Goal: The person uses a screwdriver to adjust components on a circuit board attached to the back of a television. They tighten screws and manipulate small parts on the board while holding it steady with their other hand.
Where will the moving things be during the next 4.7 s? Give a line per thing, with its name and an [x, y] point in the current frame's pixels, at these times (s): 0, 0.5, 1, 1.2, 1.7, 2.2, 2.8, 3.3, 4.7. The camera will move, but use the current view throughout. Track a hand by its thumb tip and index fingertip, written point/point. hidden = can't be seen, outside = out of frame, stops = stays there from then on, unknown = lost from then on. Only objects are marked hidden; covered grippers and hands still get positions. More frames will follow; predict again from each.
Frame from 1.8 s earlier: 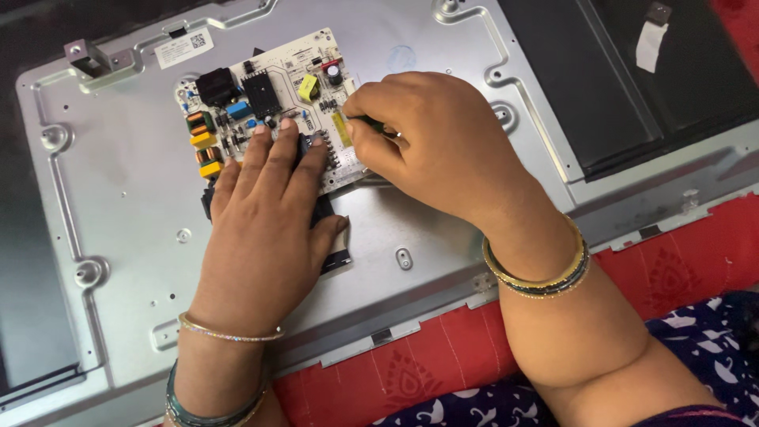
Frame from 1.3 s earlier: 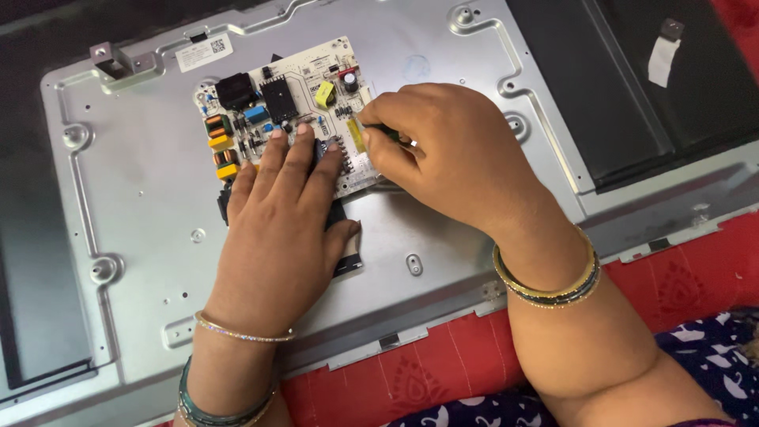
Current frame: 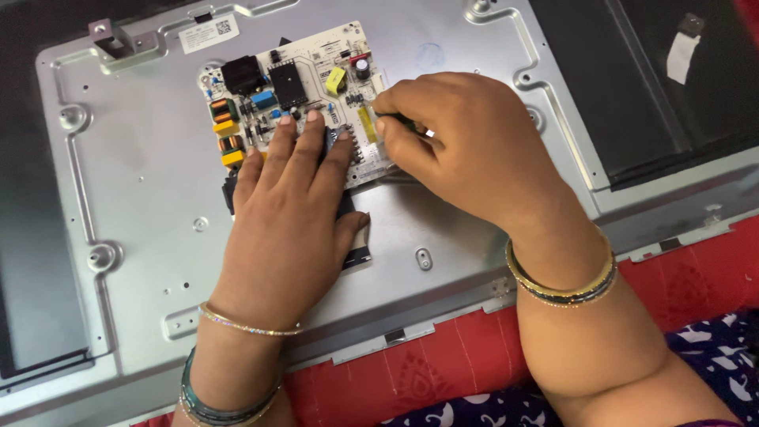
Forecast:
green-handled metal screwdriver tool: [401, 120] [419, 110] [402, 120] [402, 121] [402, 121] [405, 114] [402, 116] [398, 107] [399, 115]
right hand: [382, 124]/[382, 115] [397, 111]/[393, 99] [395, 117]/[389, 108] [394, 119]/[391, 107] [393, 123]/[388, 107] [398, 108]/[394, 99] [393, 113]/[389, 98] [385, 106]/[388, 94] [388, 101]/[395, 109]

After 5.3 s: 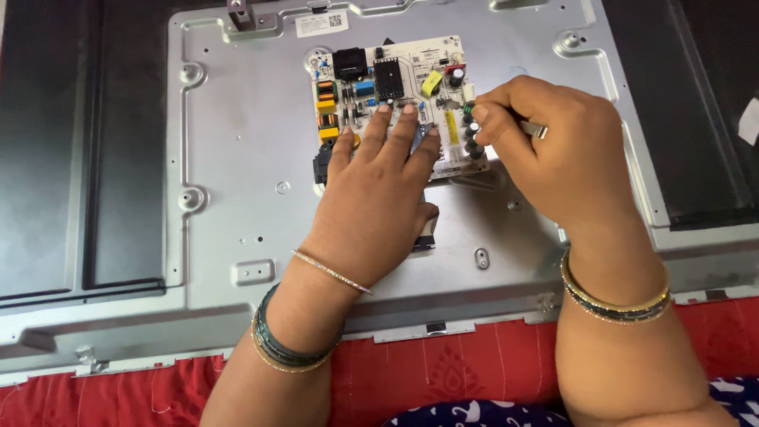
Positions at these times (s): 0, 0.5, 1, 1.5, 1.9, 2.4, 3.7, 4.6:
green-handled metal screwdriver tool: [489, 116] [484, 117] [483, 120] [483, 125] [482, 126] [486, 113] [469, 144] [449, 137]
left hand: [428, 206]/[432, 130] [428, 205]/[432, 128] [428, 206]/[432, 129] [429, 206]/[433, 129] [431, 207]/[432, 128] [433, 214]/[427, 141] [382, 190]/[384, 124] [372, 176]/[392, 124]
right hand: [481, 106]/[483, 108] [473, 110]/[477, 111] [469, 118]/[476, 109] [466, 124]/[467, 110] [467, 126]/[467, 108] [478, 112]/[485, 98] [448, 155]/[450, 134] [435, 144]/[434, 121]

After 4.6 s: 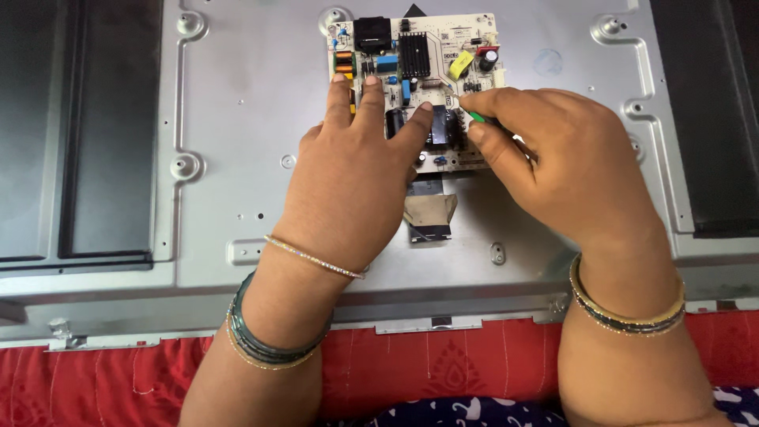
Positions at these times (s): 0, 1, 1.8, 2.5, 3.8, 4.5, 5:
right hand: [471, 129]/[472, 104] [465, 139]/[476, 112] [462, 154]/[469, 114] [462, 154]/[470, 111] [462, 155]/[469, 112] [462, 146]/[458, 108] [470, 146]/[471, 114]

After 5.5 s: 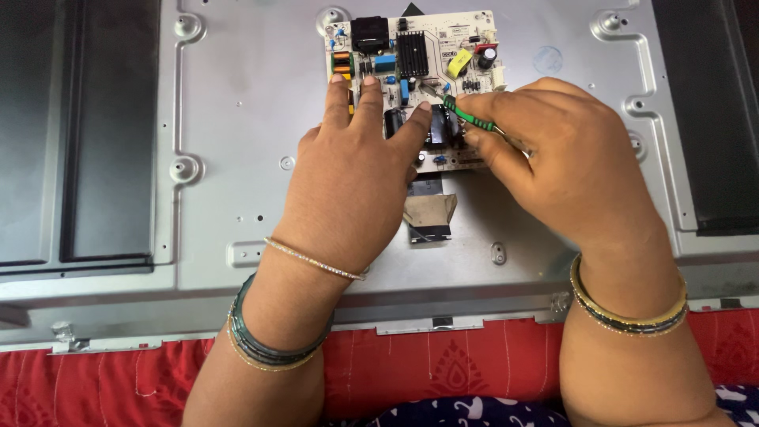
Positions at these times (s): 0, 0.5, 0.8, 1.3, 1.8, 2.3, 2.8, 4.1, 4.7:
green-handled metal screwdriver tool: [474, 120] [474, 121] [477, 121] [473, 123] [473, 126] [466, 133] [465, 141] [490, 147] [478, 158]
left hand: [393, 156]/[422, 102] [402, 166]/[396, 134] [410, 170]/[390, 124] [408, 176]/[385, 125] [409, 174]/[385, 124] [408, 176]/[390, 128] [407, 176]/[392, 131] [408, 179]/[389, 125] [363, 174]/[346, 128]
right hand: [472, 134]/[467, 107] [472, 135]/[463, 109] [472, 135]/[466, 109] [466, 146]/[469, 113] [474, 143]/[477, 117] [472, 145]/[475, 126] [460, 159]/[459, 129] [462, 153]/[483, 140] [471, 157]/[480, 146]

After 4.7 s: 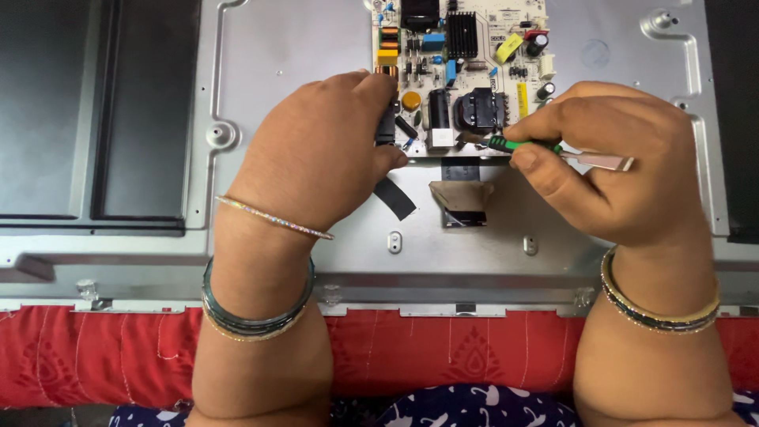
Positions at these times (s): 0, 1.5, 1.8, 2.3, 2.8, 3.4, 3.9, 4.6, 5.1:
green-handled metal screwdriver tool: [519, 147] [476, 177] [472, 162] [458, 166] [467, 167] [458, 169] [473, 175] [478, 172] [473, 176]
left hand: [393, 155]/[381, 106] [380, 156]/[387, 74] [386, 161]/[384, 94] stops
right hand: [513, 145]/[523, 135] [460, 184]/[472, 163] [464, 175]/[460, 146] [457, 183]/[445, 155] [463, 180]/[457, 158] [459, 182]/[452, 161] [477, 180]/[481, 170] [472, 177]/[477, 164] [461, 184]/[471, 169]

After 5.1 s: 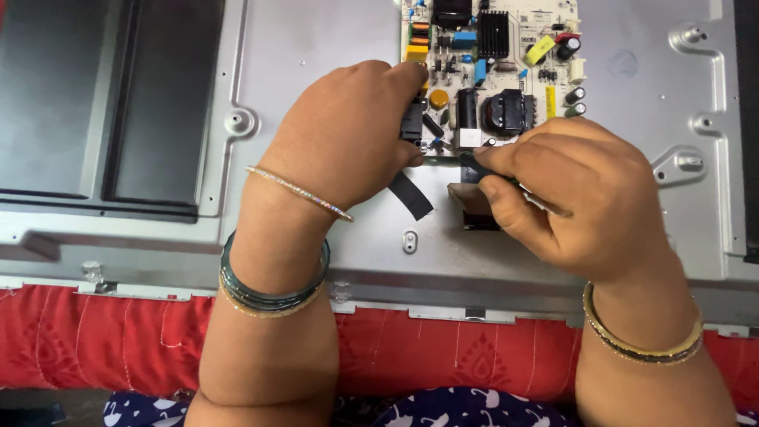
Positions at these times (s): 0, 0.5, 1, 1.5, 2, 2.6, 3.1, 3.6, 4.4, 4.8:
green-handled metal screwdriver tool: [496, 176] [488, 180] [491, 179] [494, 181] [492, 183] [503, 128] [491, 141] stops
right hand: [483, 183]/[494, 169] [479, 189]/[482, 168] [478, 188]/[483, 167] [491, 190]/[487, 170] [489, 194]/[486, 174] [502, 148]/[507, 117] [487, 152]/[479, 119] stops

